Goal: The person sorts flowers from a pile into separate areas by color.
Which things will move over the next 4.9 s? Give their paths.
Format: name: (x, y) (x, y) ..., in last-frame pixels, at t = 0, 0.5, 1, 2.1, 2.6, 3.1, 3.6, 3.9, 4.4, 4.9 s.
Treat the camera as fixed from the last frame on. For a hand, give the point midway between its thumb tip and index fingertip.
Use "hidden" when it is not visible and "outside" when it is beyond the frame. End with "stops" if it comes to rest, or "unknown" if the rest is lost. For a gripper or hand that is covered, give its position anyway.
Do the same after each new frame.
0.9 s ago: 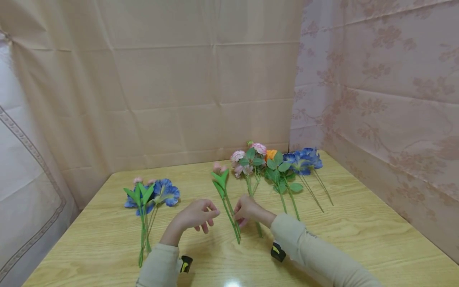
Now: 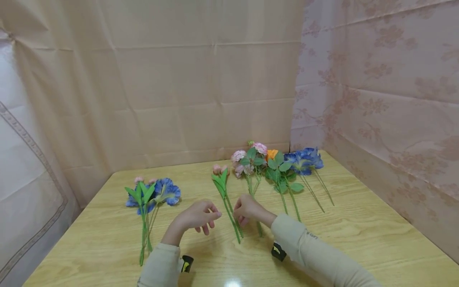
blue iris: (161, 200) (161, 200) (161, 200) (163, 198) (165, 181) (179, 172) (203, 171) (206, 171) (213, 174) (223, 166)
left hand: (221, 215) (202, 202) (161, 209) (157, 225) (166, 213) (183, 206) (209, 206) (213, 206) (218, 208) (218, 209)
right hand: (235, 215) (230, 215) (229, 217) (229, 220) (229, 220) (225, 221) (212, 222) (211, 222) (214, 219) (229, 208)

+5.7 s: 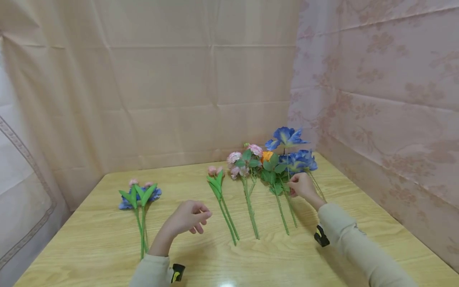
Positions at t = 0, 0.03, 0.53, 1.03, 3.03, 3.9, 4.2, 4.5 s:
blue iris: (285, 152) (286, 152) (293, 159) (296, 166) stops
pink tulip: (143, 209) (143, 209) (143, 209) (143, 209) (143, 209) (142, 203) (141, 200) (150, 192)
left hand: (212, 214) (212, 214) (212, 216) (213, 217) (143, 229) unknown
right hand: (288, 184) (290, 184) (301, 185) (303, 190) (266, 197) (265, 200) stops

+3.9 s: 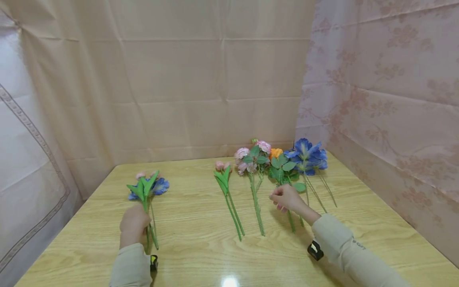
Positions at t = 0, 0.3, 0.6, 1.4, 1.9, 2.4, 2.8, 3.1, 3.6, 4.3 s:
pink tulip: (149, 197) (148, 195) (154, 187) (189, 170) (201, 174) (207, 183) (210, 181) (209, 182) (220, 190) (221, 192)
right hand: (272, 198) (271, 199) (270, 200) (254, 202) (227, 221) (220, 226) (221, 226) (222, 225) (231, 220) (234, 220)

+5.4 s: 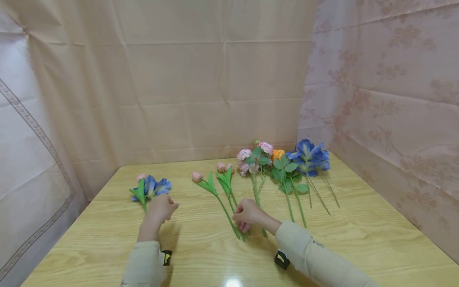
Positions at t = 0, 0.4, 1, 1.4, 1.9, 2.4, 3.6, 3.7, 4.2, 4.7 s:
blue iris: (152, 195) (152, 195) (152, 195) (149, 198) (153, 194) (157, 184) (209, 160) (212, 160) (215, 162) (223, 162)
left hand: (178, 208) (165, 213) (154, 216) (153, 220) (154, 223) (159, 217) (215, 205) (218, 205) (222, 207) (228, 212)
right hand: (235, 220) (234, 221) (234, 222) (232, 223) (232, 223) (233, 224) (223, 218) (223, 219) (222, 222) (231, 221)

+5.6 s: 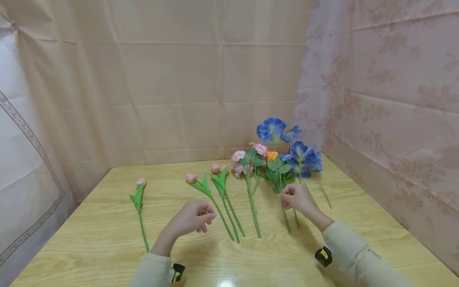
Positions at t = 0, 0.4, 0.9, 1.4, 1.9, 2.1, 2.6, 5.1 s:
blue iris: (277, 146) (300, 141) (306, 146) (306, 154) (307, 161) stops
left hand: (216, 216) (216, 217) (216, 220) (216, 221) (216, 222) (216, 223) (216, 222) (140, 225)
right hand: (280, 196) (301, 186) (310, 185) unknown

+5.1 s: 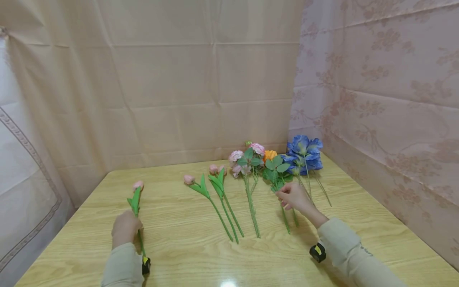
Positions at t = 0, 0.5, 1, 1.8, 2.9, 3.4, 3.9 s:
pink tulip: (136, 215) (138, 211) (140, 206) (166, 185) (214, 186) (218, 187) (219, 189)
right hand: (278, 194) (277, 195) (274, 197) (264, 201) (223, 222) (223, 227) (228, 221)

